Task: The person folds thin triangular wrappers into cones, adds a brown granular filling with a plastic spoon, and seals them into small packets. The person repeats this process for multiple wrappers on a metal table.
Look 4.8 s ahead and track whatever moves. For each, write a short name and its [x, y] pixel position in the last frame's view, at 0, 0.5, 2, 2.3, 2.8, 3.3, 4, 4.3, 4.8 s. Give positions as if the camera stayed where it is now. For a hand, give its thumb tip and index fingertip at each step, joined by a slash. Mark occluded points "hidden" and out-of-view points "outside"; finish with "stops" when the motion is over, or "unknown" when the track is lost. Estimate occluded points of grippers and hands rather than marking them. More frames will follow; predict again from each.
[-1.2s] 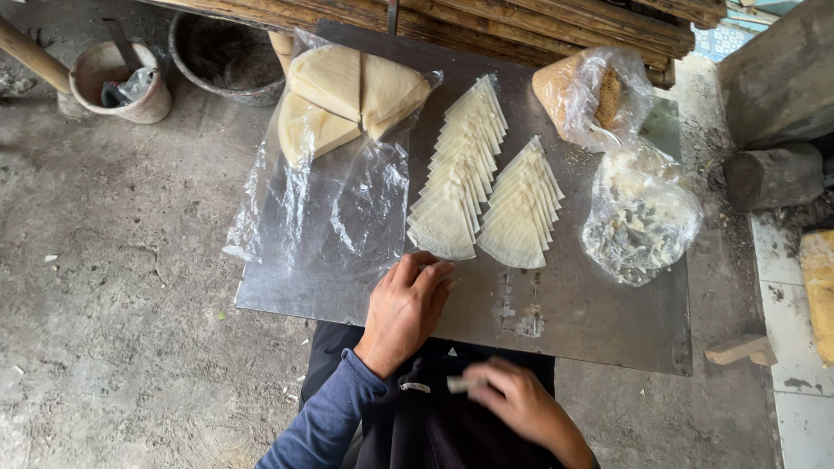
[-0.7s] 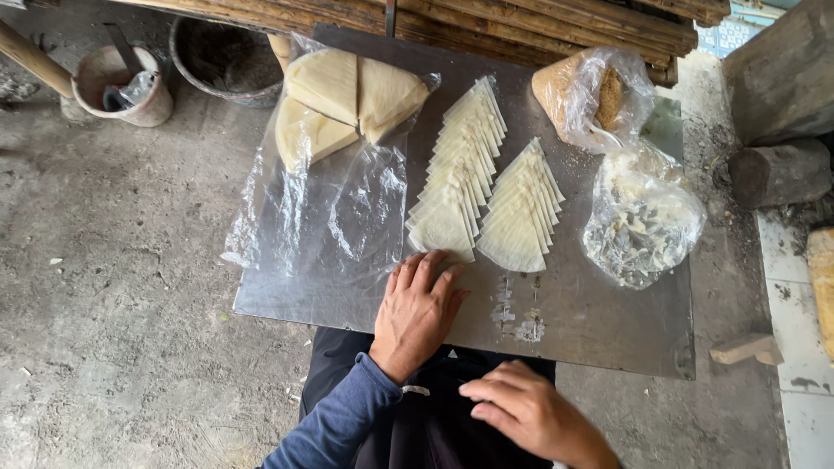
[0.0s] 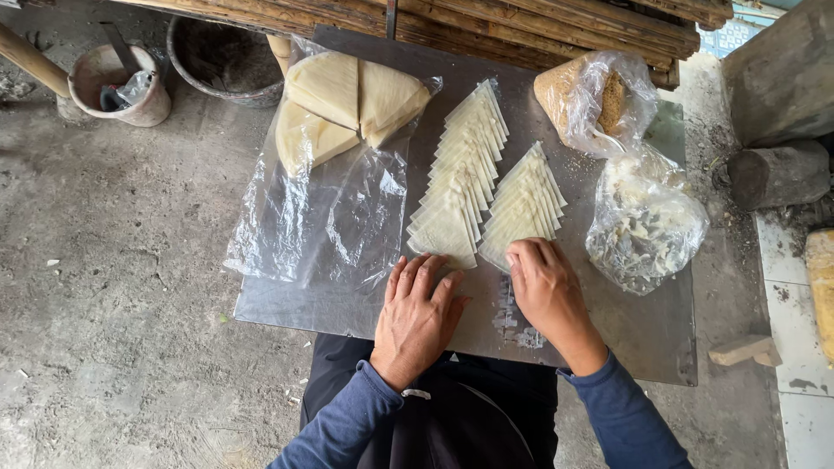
white plastic spoon: hidden hidden [615, 140] [611, 124] [617, 129] [645, 151] [517, 312] [518, 315] [544, 282]
thin triangular wrapper: [508, 238] [506, 238] [503, 303] stops
left hand: [465, 302]/[457, 271] [466, 300]/[456, 271] [472, 309]/[462, 300] stops
right hand: [508, 257]/[513, 251] [516, 241]/[522, 240] [625, 155]/[646, 132] [619, 132]/[624, 129] [638, 137]/[633, 142] [680, 174]/[674, 168] [548, 332]/[549, 319] [551, 346]/[546, 334] [580, 313]/[585, 303]

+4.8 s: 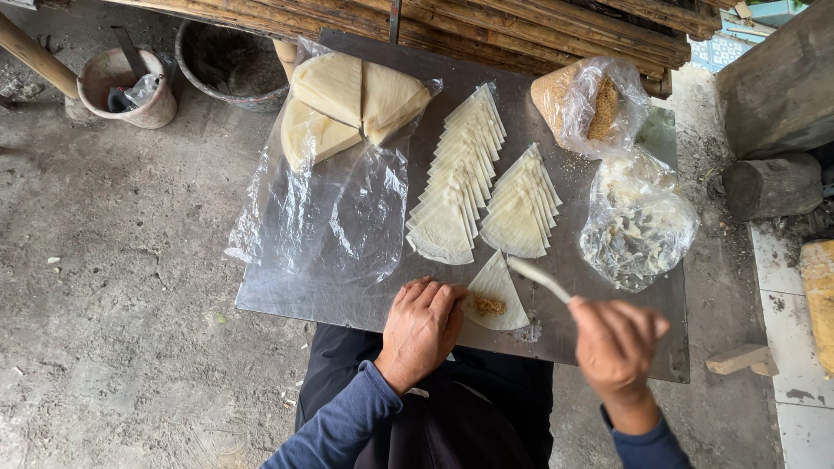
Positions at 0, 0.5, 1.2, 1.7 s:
white plastic spoon: [538, 276] [607, 133] stops
left hand: [461, 303]/[462, 292] [460, 306]/[467, 295] [473, 311]/[480, 294] [475, 317]/[485, 301]
right hand: [574, 309]/[579, 299] [628, 159]/[635, 127] [520, 322]/[513, 305] [501, 318]/[500, 301]

